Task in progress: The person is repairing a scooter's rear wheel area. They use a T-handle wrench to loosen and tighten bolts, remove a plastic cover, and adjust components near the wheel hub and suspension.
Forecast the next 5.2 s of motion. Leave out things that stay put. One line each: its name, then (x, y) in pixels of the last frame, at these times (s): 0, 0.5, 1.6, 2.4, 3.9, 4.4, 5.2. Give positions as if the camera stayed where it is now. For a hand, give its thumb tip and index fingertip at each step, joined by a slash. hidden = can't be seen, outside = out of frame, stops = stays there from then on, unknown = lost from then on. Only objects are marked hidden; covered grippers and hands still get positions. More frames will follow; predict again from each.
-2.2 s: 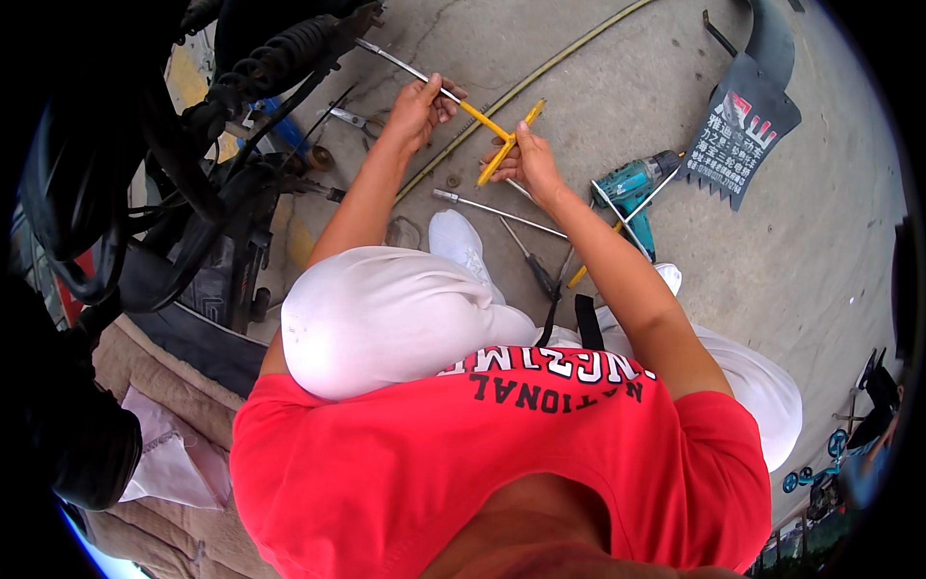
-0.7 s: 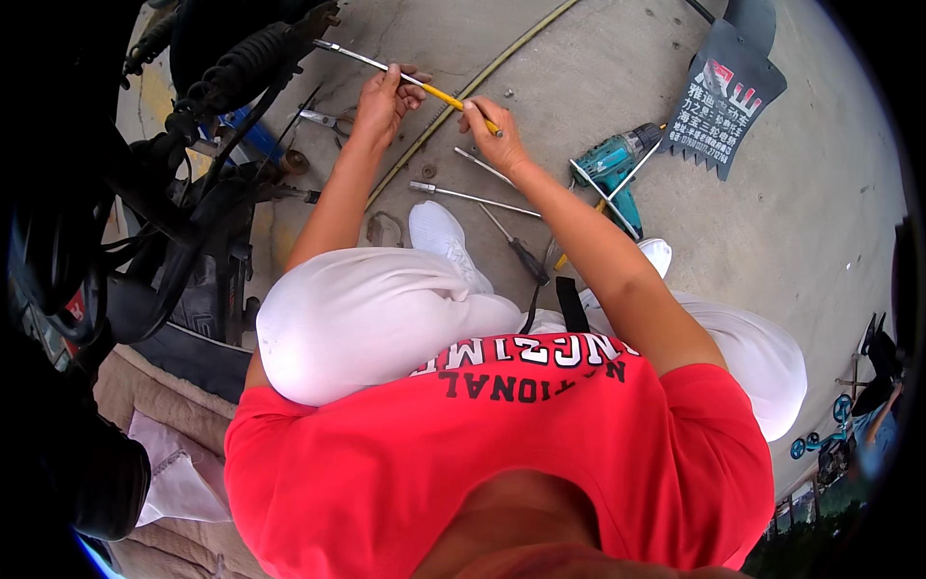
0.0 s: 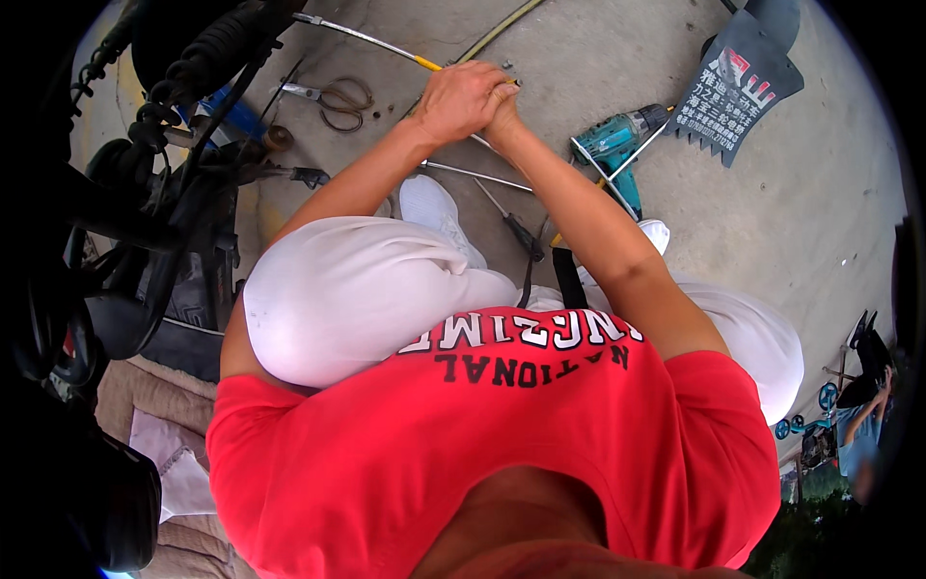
yellow T-handle socket wrench: (417, 59) (423, 52) (575, 24) stops
left hand: (510, 89)/(505, 81) (441, 76)/(434, 66) (422, 86)/(421, 79) (380, 97)/(382, 91) (389, 103)/(398, 100) (379, 104)/(389, 102) (395, 102)/(407, 102)
right hand: (462, 80)/(454, 79) (476, 67)/(467, 79) (434, 82)/(435, 78) (332, 1)/outside outside/(322, 8) outside/(311, 1) outside

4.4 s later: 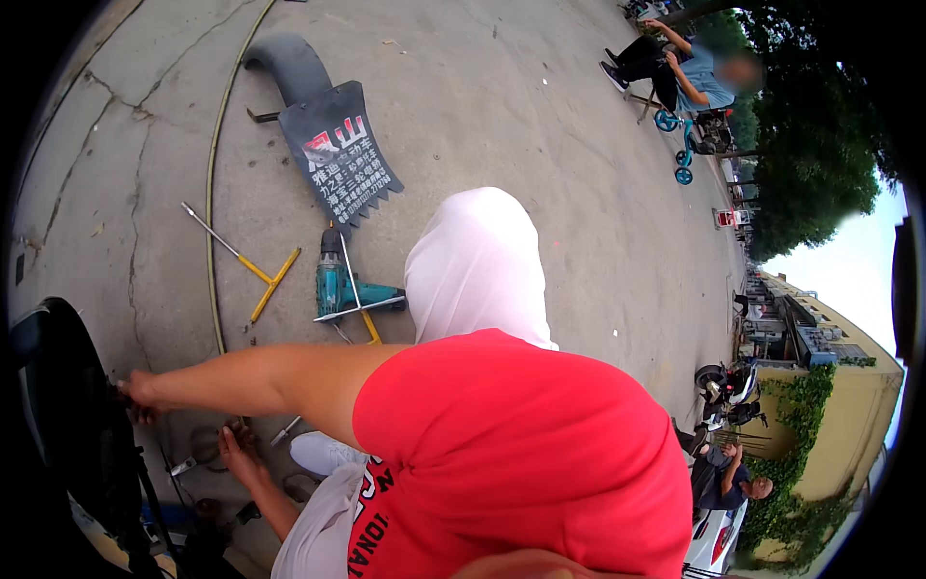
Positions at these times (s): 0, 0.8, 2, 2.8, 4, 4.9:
left hand: (224, 429)/(227, 422) (229, 419)/(234, 411) (227, 415)/(232, 407) (119, 395)/(116, 370) (116, 387)/(122, 371) (194, 443)/(192, 429)
right hand: (119, 397)/(125, 400) (118, 386)/(125, 394) (135, 405)/(153, 415) (225, 357)/(233, 364) (222, 371)/(226, 371) (124, 379)/(129, 397)

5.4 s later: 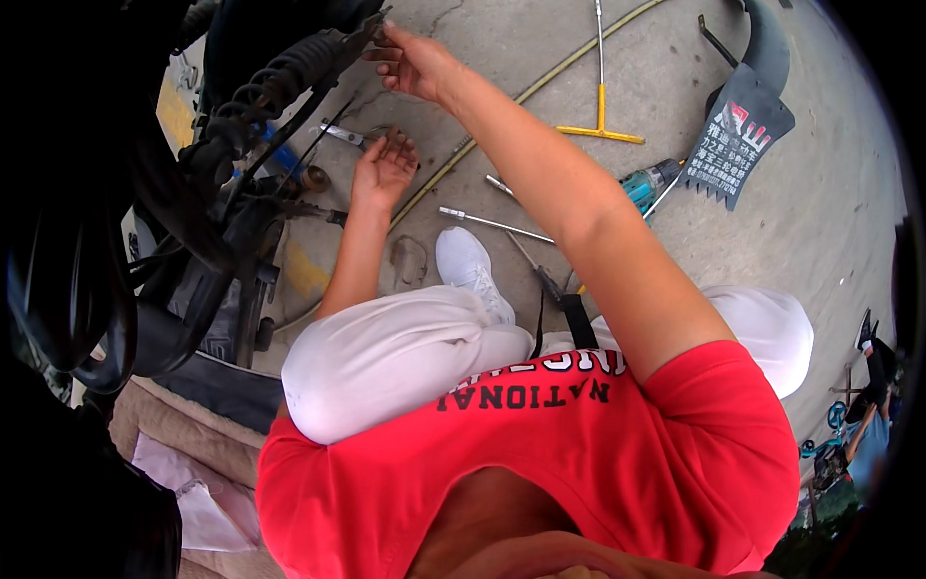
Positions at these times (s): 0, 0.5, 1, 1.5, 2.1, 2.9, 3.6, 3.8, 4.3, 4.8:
black plastic fender with printed mud flap: (750, 110) (750, 110) (750, 110) (750, 110) (750, 110) (750, 110) (741, 127) (768, 140) (779, 142) (779, 142)
left hand: (381, 140)/(393, 132) (350, 153)/(361, 145) (377, 157)/(389, 153) (371, 216)/(376, 210) (427, 340)/(422, 341) (417, 206)/(418, 189) (433, 197)/(431, 186) (435, 188)/(434, 177) (439, 190)/(441, 179) (444, 192)/(439, 182)
right hand: (394, 27)/(375, 49) (382, 20)/(372, 43) (378, 18)/(381, 32) (660, 159)/(666, 150) (642, 182)/(651, 173) (581, 233)/(583, 226) (698, 142)/(698, 143) (737, 162)/(736, 162) (700, 194)/(688, 170) (654, 207)/(624, 175)

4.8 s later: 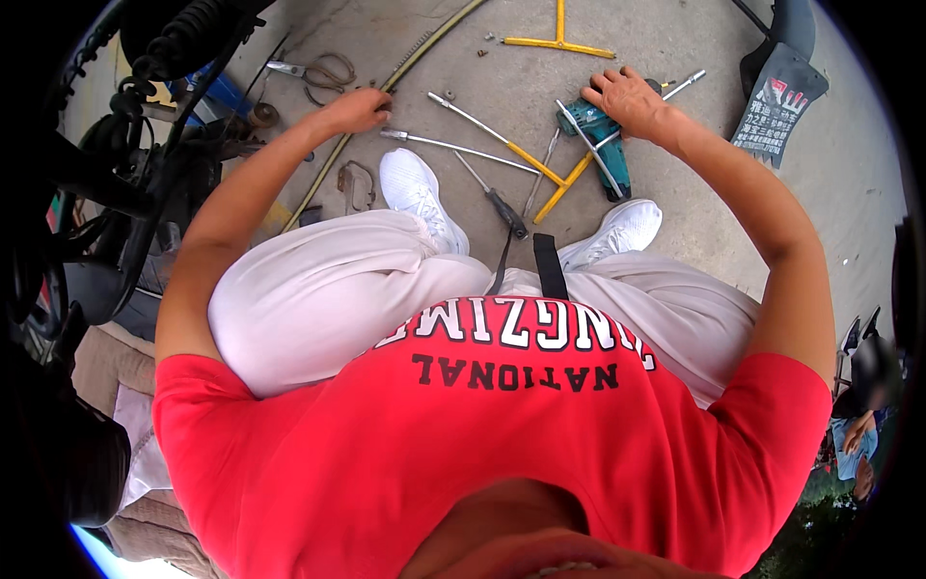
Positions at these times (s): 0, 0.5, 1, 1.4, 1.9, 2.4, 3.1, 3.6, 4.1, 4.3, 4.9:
yellow T-handle socket wrench: (560, 12) (560, 12) (560, 12) (560, 12) (560, 12) (560, 12) outside hidden outside outside outside
left hand: (388, 116)/(384, 107) (406, 80)/(391, 74) (449, 19)/(429, 4) (451, 27)/(432, 13) (447, 22)/(430, 8) (448, 12)/outside outside outside outside outside outside
right hand: (627, 129)/(590, 92) (654, 28)/(663, 11) (648, 35)/(658, 16) (648, 41)/(660, 22) (651, 33)/(661, 18) outside outside outside outside outside outside

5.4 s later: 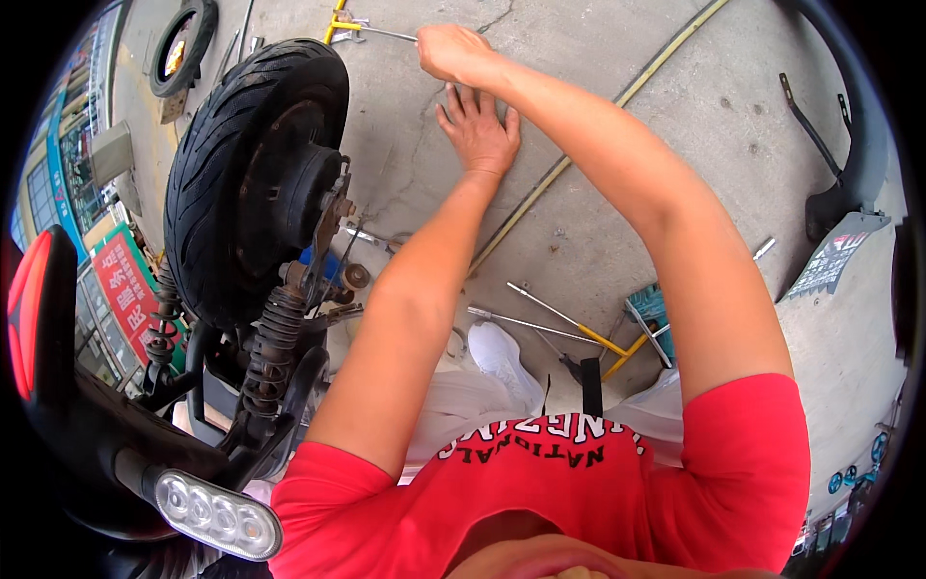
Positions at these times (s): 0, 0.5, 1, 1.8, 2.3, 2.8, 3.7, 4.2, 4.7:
yellow T-handle socket wrench: (365, 29) (363, 9) (355, 28) (542, 139) (693, 184) (696, 208) (592, 338) stops
silver open-end wrench: (339, 38) (339, 37) (356, 40) (465, 91) (487, 119) (502, 133) (445, 241) (345, 237) (326, 258)
left hand: (514, 112)/(485, 82) (515, 112)/(480, 82) (516, 117)/(481, 87) (464, 116)/(438, 109) (486, 157)/(472, 145) (504, 158)/(493, 150) (298, 441)/(283, 446) (267, 405)/(240, 414) (266, 401)/(244, 398)
right hand: (434, 55)/(431, 57) (395, 36)/(396, 38) (422, 51)/(427, 58) (620, 175)/(623, 168) (661, 219)/(653, 226) (635, 218)/(639, 220) (496, 221)/(504, 202) (400, 186)/(388, 184) (390, 226)/(387, 224)

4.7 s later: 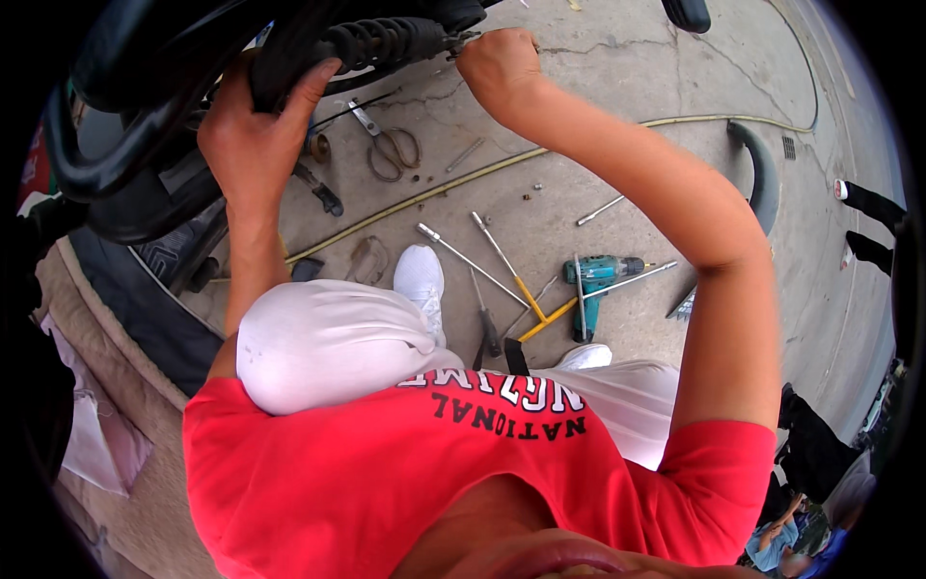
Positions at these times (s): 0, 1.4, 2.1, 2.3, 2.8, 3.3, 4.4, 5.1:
silver open-end wrench: (470, 46) (494, 42) (466, 61) (458, 61) (481, 62) (499, 54) (496, 48) (511, 60)
left hand: (334, 62)/(276, 56) (327, 73)/(269, 63) (328, 75)/(270, 60) (327, 73)/(267, 61) (321, 83)/(269, 65) (330, 71)/(276, 59) (326, 82)/(274, 59) (330, 71)/(277, 62)
right hand: (503, 76)/(496, 75) (539, 40)/(538, 43) (459, 66)/(470, 63) (448, 66)/(458, 64) (481, 63)/(492, 67) (533, 64)/(542, 63) (510, 41)/(520, 44) (540, 62)/(551, 63)

